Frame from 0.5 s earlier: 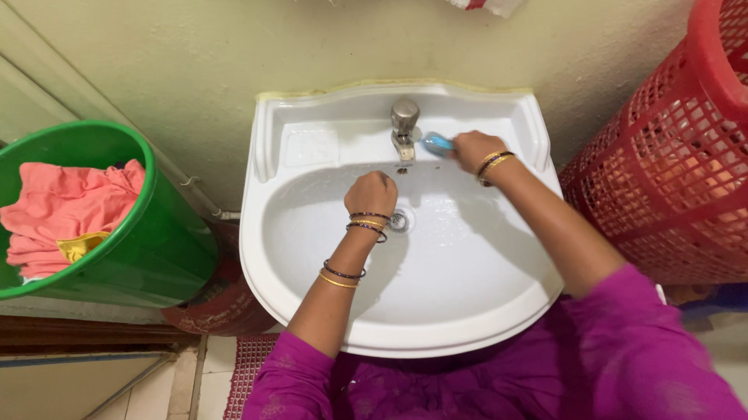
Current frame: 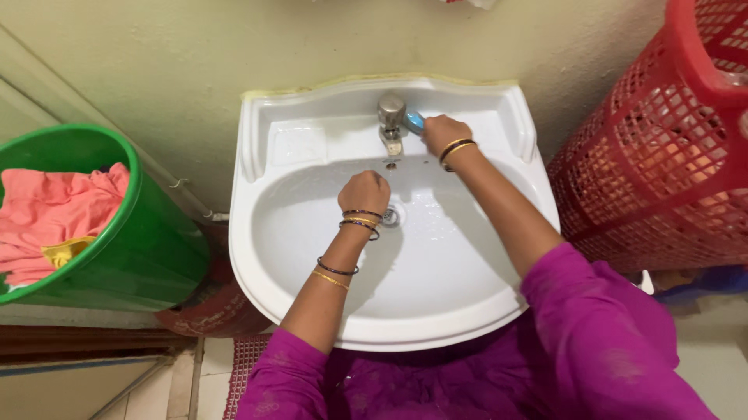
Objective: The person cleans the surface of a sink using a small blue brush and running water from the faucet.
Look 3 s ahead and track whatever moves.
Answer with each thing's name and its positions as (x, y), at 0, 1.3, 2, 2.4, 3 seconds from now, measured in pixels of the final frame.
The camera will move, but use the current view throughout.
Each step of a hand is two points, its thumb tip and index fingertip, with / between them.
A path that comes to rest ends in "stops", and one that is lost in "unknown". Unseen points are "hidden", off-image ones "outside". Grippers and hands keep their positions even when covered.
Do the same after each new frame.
small blue brush: (414, 123) (486, 121) (491, 131) (491, 134) (448, 150)
right hand: (432, 137)/(439, 135) (497, 135)/(494, 134) (499, 145)/(507, 143) (502, 150)/(506, 149) (458, 170)/(467, 166)

